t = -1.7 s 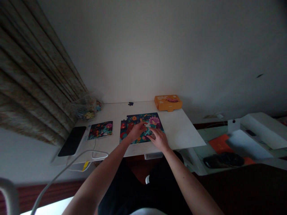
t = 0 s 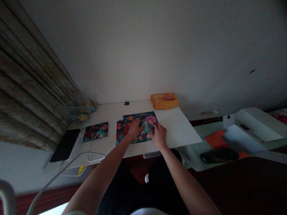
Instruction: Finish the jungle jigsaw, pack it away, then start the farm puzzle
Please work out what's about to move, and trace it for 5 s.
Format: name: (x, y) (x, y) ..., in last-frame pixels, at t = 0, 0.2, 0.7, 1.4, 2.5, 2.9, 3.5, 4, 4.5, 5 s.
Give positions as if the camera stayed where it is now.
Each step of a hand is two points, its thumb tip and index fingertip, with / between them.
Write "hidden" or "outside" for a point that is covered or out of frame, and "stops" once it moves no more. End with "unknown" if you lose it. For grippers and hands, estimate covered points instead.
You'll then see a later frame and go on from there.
dark blue corner puzzle piece: (126, 103) (126, 103) (126, 103) (126, 103) (126, 103) (126, 103) (122, 110) (118, 113) (121, 127) (121, 125)
left hand: (144, 126)/(142, 121) (144, 127)/(142, 123) (145, 129)/(146, 124) (149, 133)/(149, 125) (128, 136)/(130, 131) (128, 109)/(128, 105) (122, 113)/(122, 111) (119, 114)/(118, 112) (120, 127)/(120, 125) (119, 134)/(121, 129)
right hand: (152, 129)/(152, 125) (151, 129)/(152, 126) (152, 129)/(152, 126) (151, 129)/(151, 126) (138, 131)/(140, 125) (138, 131)/(139, 125) (138, 131)/(139, 125) (140, 128)/(140, 126) (126, 130)/(122, 123) (125, 127)/(122, 124)

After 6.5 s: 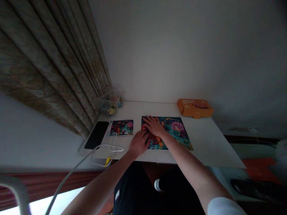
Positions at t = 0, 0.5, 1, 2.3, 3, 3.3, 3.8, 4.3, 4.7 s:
jungle jigsaw puzzle: (165, 132) (163, 132) (163, 131) (163, 134) (163, 135) (164, 135) (180, 137) (198, 138) (198, 137)
left hand: (149, 140)/(150, 134) (150, 133)/(149, 126) (152, 128)/(147, 120) (158, 136)/(156, 127) (148, 143)/(149, 132) (141, 147)/(143, 138) (159, 150)/(160, 140) (182, 150)/(182, 142) (178, 148)/(180, 144)
right hand: (145, 124)/(143, 119) (174, 131)/(175, 125) (173, 131)/(175, 125) (171, 136)/(176, 128) (185, 139)/(186, 131) (189, 146)/(184, 139) (209, 148)/(202, 144) (217, 144)/(219, 140) (213, 145)/(221, 140)

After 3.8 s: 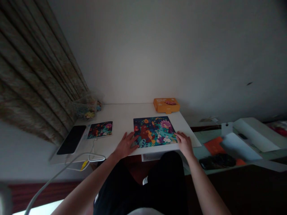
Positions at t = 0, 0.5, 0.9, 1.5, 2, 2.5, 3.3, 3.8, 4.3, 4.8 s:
jungle jigsaw puzzle: (154, 131) (169, 129) (169, 129) (157, 131) (140, 132) stops
left hand: (137, 145)/(138, 136) (156, 142)/(156, 135) (152, 140)/(154, 137) (134, 132)/(137, 131) (138, 138)/(136, 129) (132, 129)/(129, 122) (134, 121)/(129, 122) (132, 112)/(128, 115) (150, 138)/(149, 129) (161, 142)/(161, 132)
right hand: (177, 137)/(174, 134) (184, 132)/(186, 129) (181, 133)/(187, 129) (167, 136)/(173, 130) (148, 138)/(156, 131) (150, 132)/(155, 126) (142, 118)/(147, 120) (142, 112)/(147, 118) (143, 112)/(146, 115) (142, 114)/(147, 118)

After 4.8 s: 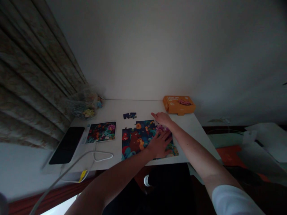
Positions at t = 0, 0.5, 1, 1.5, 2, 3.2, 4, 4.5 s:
dark blue edge puzzle piece: (133, 115) (133, 115) (133, 115) (133, 115) (133, 115) (130, 109) stops
blue patterned edge puzzle piece: (156, 120) (147, 113) (145, 108) (144, 107) (148, 108) (140, 108) stops
dark teal corner puzzle piece: hidden hidden hidden hidden (153, 114) hidden (149, 108) (149, 108)
left hand: (173, 151)/(173, 138) (162, 136)/(163, 133) (150, 116)/(150, 118) (150, 114)/(150, 116) (152, 114)/(150, 115) (138, 116)/(140, 111) (139, 124)/(137, 119) (142, 123)/(139, 120)
right hand: (151, 114)/(156, 118) (141, 105)/(145, 111) (144, 98)/(144, 106) (142, 99)/(143, 107) (147, 102)/(148, 107) (148, 113)/(146, 107) (155, 122)/(155, 117) (143, 122)/(146, 120)

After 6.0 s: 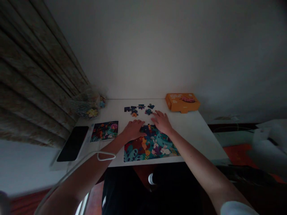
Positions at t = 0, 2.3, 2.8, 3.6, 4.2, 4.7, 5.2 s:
left hand: (145, 133)/(145, 123) (134, 119)/(132, 113) (136, 127)/(136, 122) (144, 121)/(147, 119) (142, 138)/(139, 130) (148, 134)/(143, 130) (149, 129)/(143, 133)
right hand: (152, 118)/(151, 114) (154, 113)/(156, 117) (148, 107)/(148, 108) (150, 125)/(148, 119) (155, 129)/(155, 124) (152, 134)/(156, 131) (152, 136)/(155, 132)

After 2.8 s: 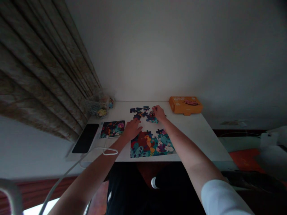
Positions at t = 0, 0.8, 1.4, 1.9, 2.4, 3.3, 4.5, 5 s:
dark red puzzle piece: hidden hidden hidden hidden hidden hidden (135, 134) (133, 120)
left hand: (141, 126)/(141, 122) (149, 122)/(151, 119) (146, 137)/(143, 130) (152, 133)/(147, 130) (153, 129)/(148, 132) (146, 117)/(144, 114) (135, 139)/(133, 131) (134, 121)/(134, 117)
right hand: (152, 108)/(153, 109) (154, 125)/(152, 120) (158, 129)/(158, 125) (156, 133)/(159, 131) (155, 135)/(159, 132) (156, 133)/(159, 131) (156, 133)/(161, 134) (156, 133)/(161, 135)

